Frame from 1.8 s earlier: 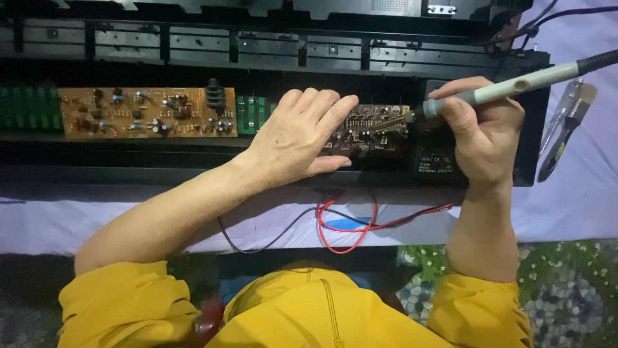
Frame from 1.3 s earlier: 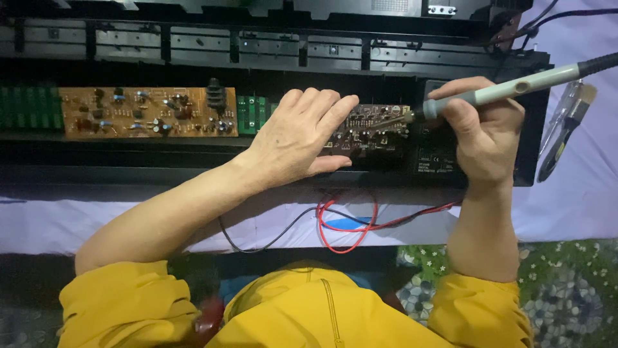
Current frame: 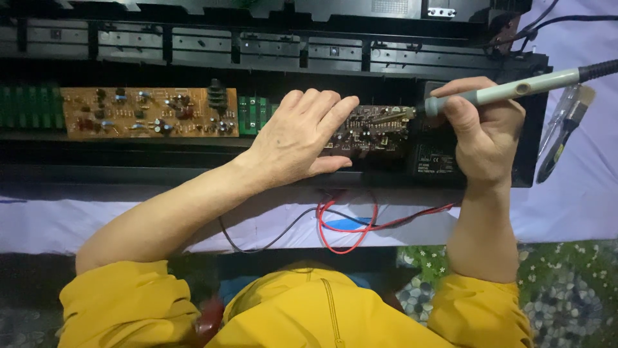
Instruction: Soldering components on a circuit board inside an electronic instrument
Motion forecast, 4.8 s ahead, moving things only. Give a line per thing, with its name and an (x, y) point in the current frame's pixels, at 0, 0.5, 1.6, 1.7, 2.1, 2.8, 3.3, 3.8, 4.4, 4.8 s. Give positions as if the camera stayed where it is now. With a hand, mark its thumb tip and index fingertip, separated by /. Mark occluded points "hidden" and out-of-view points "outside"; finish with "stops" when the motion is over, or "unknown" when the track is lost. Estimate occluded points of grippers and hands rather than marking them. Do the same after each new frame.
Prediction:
white and grey soldering iron: (497, 93) (496, 93) (487, 97) stops
right hand: (449, 95)/(437, 95) (448, 96)/(436, 97) (439, 102)/(430, 102) (438, 103)/(431, 101) (435, 103)/(429, 101) stops

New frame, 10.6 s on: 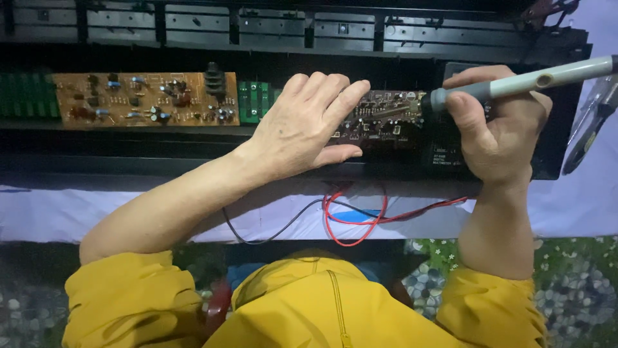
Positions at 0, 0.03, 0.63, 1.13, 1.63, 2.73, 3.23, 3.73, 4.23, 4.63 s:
white and grey soldering iron: (514, 85) (514, 85) (525, 82) (527, 78) (529, 75) (528, 75) (523, 75) (526, 66) (529, 67) (541, 64)
left hand: (357, 156)/(363, 85) (357, 156)/(363, 84) (357, 155)/(363, 85) (357, 156)/(362, 84) (357, 156)/(362, 84) (357, 155)/(361, 83) (356, 156)/(365, 83) (358, 150)/(367, 78) (359, 141)/(364, 79) (358, 137)/(364, 76)
right hand: (454, 90)/(451, 84) (454, 89)/(451, 85) (466, 87)/(458, 85) (468, 85)/(460, 83) (467, 87)/(458, 81) (464, 85)/(458, 81) (453, 87)/(448, 79) (455, 78)/(449, 74) (454, 79)/(450, 72) (468, 75)/(463, 68)

